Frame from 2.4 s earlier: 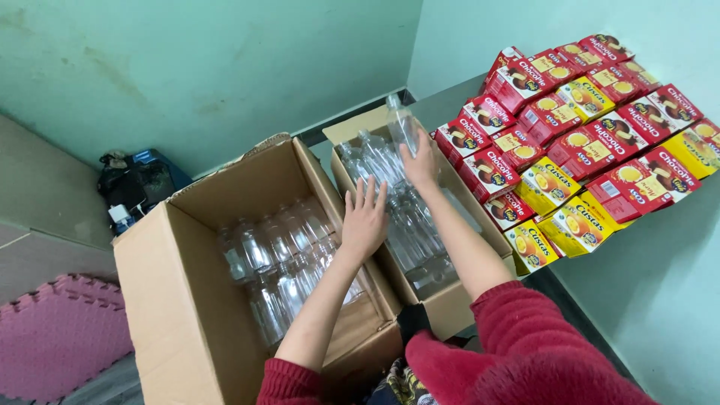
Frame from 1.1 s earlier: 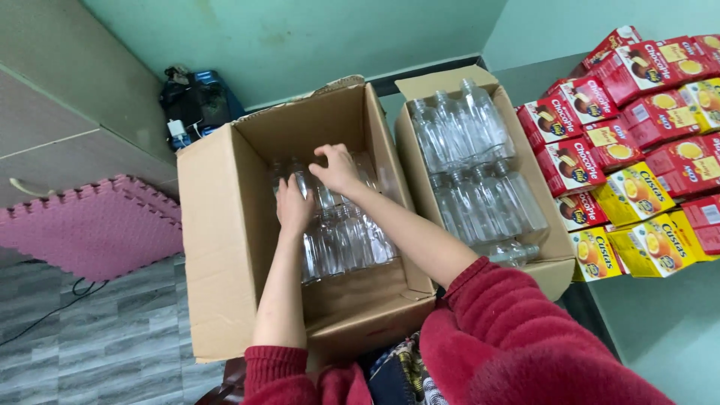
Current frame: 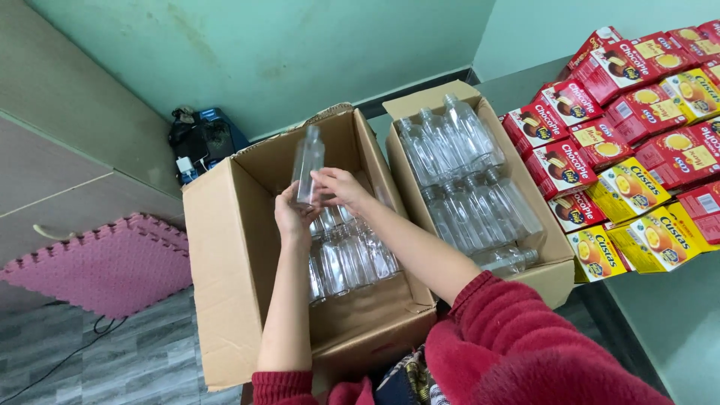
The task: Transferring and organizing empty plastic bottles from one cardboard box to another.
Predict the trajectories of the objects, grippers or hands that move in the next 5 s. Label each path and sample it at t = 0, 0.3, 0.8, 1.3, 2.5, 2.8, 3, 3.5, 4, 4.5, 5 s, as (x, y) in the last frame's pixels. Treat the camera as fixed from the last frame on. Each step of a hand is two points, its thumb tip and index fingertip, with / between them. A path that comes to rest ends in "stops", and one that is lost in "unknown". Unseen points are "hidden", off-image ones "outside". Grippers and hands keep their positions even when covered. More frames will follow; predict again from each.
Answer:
clear empty plastic bottle: (308, 166) (341, 141) (447, 128) (521, 113) (507, 136) stops
clear empty plastic bottle: (293, 221) (293, 221) (293, 221) (293, 221) (293, 221) (293, 221) (291, 217) (325, 180) (376, 169) (469, 225) (464, 232)
left hand: (291, 190)/(301, 181) (343, 186)/(344, 176) (445, 203)/(442, 166) (468, 205)/(478, 170) (323, 206)/(298, 186) (310, 235)/(285, 212) (309, 237)/(288, 216) (325, 203)/(317, 189) (375, 219)/(363, 180) (460, 266)/(460, 227) (456, 269)/(456, 239)
right hand: (308, 170)/(317, 173) (342, 162)/(357, 132) (439, 151)/(469, 118) (512, 128)/(534, 108) (326, 177)/(329, 166) (330, 198)/(334, 189) (329, 200)/(333, 190) (327, 177)/(341, 178) (366, 196)/(388, 155) (459, 237)/(477, 206) (459, 245)/(473, 209)

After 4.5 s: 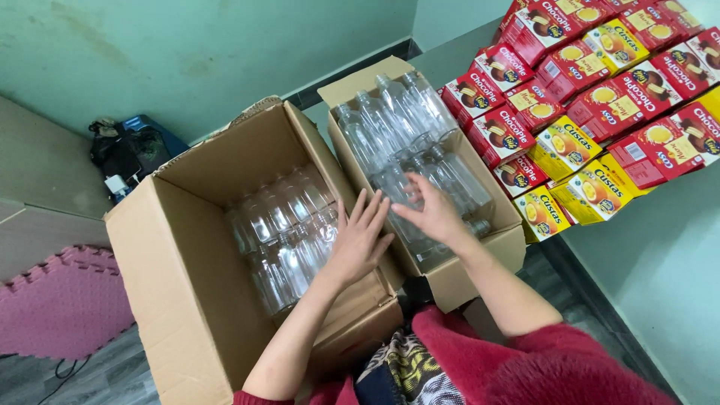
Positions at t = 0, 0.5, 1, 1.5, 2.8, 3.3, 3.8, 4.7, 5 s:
clear empty plastic bottle: hidden hidden hidden (288, 261) (292, 177) (417, 152) (424, 190) stops
left hand: (395, 237)/(390, 199) (393, 241)/(389, 212) (311, 208)/(297, 185) (293, 237)/(275, 232) (275, 191)/(264, 164) (391, 225)/(390, 189) (416, 249)/(413, 221) (309, 207)/(291, 195) (313, 216)/(297, 211)
right hand: (391, 210)/(406, 176) (393, 217)/(402, 180) (296, 210)/(296, 171) (274, 208)/(278, 184) (285, 183)/(287, 159) (403, 167)/(424, 130) (409, 190)/(423, 159) (263, 216)/(264, 187) (274, 215)/(276, 193)

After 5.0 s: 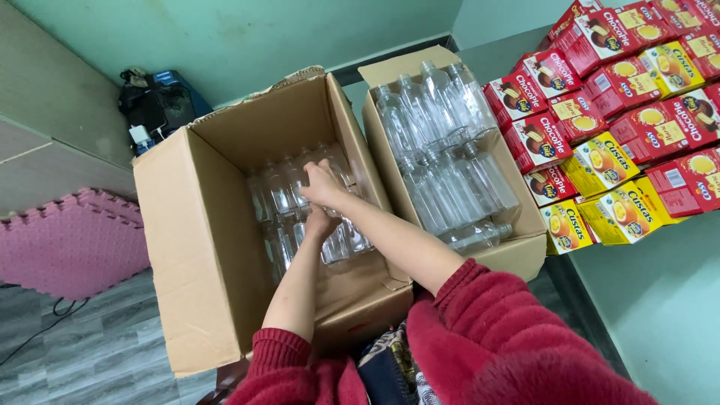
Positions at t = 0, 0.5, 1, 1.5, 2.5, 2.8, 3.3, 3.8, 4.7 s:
clear empty plastic bottle: (330, 234) (309, 188) (331, 158) (456, 152) (478, 186) stops
clear empty plastic bottle: hidden hidden hidden hidden hidden hidden (356, 235) (346, 229) (328, 151)
left hand: (336, 200)/(321, 193) (304, 178)/(291, 165) (312, 164)/(307, 140) (433, 210)/(435, 177) (455, 226)/(457, 194) (362, 184)/(355, 162) (372, 222)/(340, 202) (350, 204)/(329, 197) (335, 170)/(306, 143)
right hand: (299, 193)/(303, 172) (302, 158)/(315, 156) (325, 157)/(327, 140) (437, 156)/(469, 120) (448, 163)/(466, 137) (341, 173)/(349, 135) (319, 187)/(327, 161) (321, 185)/(330, 163) (329, 156)/(329, 135)

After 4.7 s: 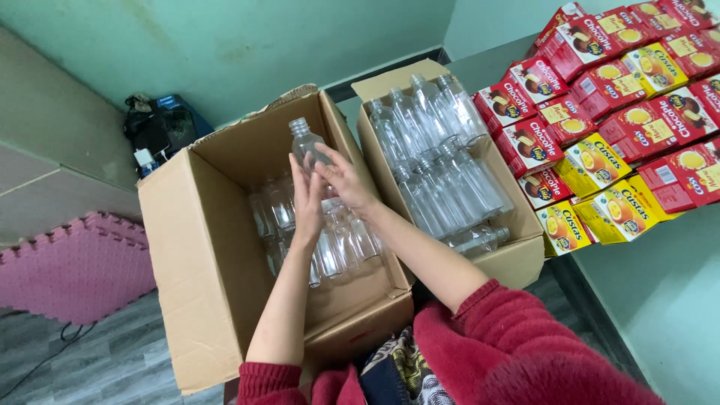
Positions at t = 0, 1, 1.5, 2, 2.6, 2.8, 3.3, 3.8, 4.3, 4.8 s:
clear empty plastic bottle: (313, 159) (494, 174) (489, 172) (492, 179) stops
clear empty plastic bottle: hidden (286, 264) (286, 264) (286, 264) (286, 264) (288, 262) (269, 212) (278, 178) (371, 121) (431, 178)
left hand: (320, 175)/(291, 152) (458, 259)/(457, 218) (450, 255)/(454, 217) (360, 200)/(356, 165) (281, 237)/(264, 229) (295, 252)/(268, 233) (283, 216)/(257, 200) (264, 184)/(259, 167) (372, 196)/(363, 161) (421, 222)/(416, 184)
right hand: (314, 163)/(314, 144) (492, 178)/(506, 152) (490, 183)/(497, 163) (343, 175)/(344, 145) (277, 213)/(279, 192) (281, 209)/(284, 190) (277, 184)/(290, 179) (270, 181)/(285, 162) (350, 150)/(385, 108) (419, 192)/(443, 160)

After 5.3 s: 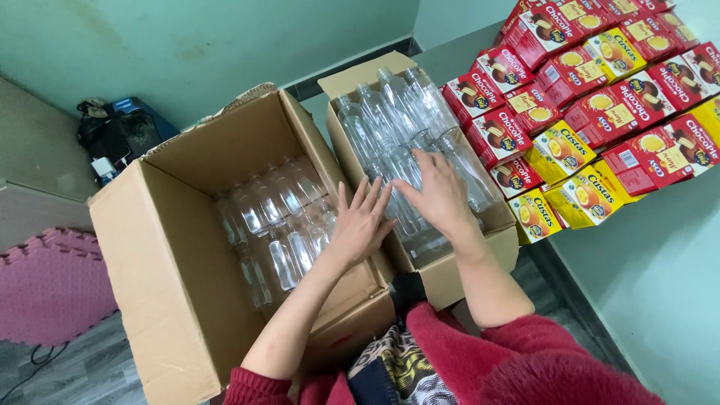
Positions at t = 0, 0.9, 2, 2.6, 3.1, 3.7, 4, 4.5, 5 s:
clear empty plastic bottle: (405, 172) (370, 111) stops
clear empty plastic bottle: (254, 279) (254, 279) (252, 275) (243, 247) (255, 176) (396, 77) (404, 100) stops
left hand: (398, 222)/(390, 185) (392, 182)/(375, 141) (257, 256)/(236, 244) (253, 237)/(228, 231) (243, 189)/(228, 165) (387, 172)/(385, 129) (395, 170)/(416, 137) (371, 171)/(382, 136) (278, 205)/(258, 182)
right hand: (396, 183)/(414, 153) (370, 128)/(382, 103) (247, 217)/(249, 197) (243, 208)/(251, 189) (259, 174)/(260, 170) (384, 94)/(411, 65) (396, 109)/(411, 85) (379, 99)/(387, 79) (256, 181)/(256, 160)

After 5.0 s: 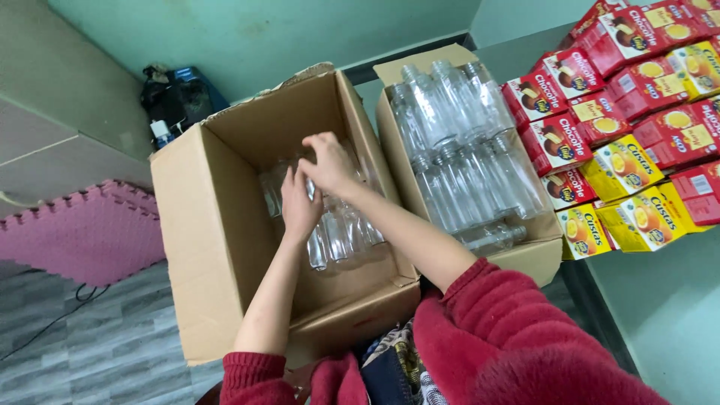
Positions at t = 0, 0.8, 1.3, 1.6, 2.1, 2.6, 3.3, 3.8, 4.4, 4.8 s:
clear empty plastic bottle: (316, 244) (306, 234) (300, 160) (314, 157) (439, 79) (486, 94) (492, 89) stops
clear empty plastic bottle: (338, 234) (338, 234) (338, 234) (338, 234) (338, 234) (338, 234) (338, 234) (338, 234) (333, 221) (315, 159)
left hand: (318, 191)/(302, 165) (316, 232)/(300, 227) (287, 172)/(292, 156) (298, 171)/(294, 149) (407, 174)/(411, 139) (451, 172)/(471, 142) (412, 163)/(421, 130) (333, 210)/(311, 192) (333, 208)/(326, 208) (312, 180)/(307, 147)
right hand: (301, 164)/(303, 143) (310, 184)/(313, 169) (298, 151)/(299, 147) (309, 168)/(316, 133) (422, 103)/(457, 64) (479, 96)/(496, 75) (414, 98)/(424, 74) (308, 169)/(312, 152) (323, 169)/(327, 154) (315, 142)/(322, 141)

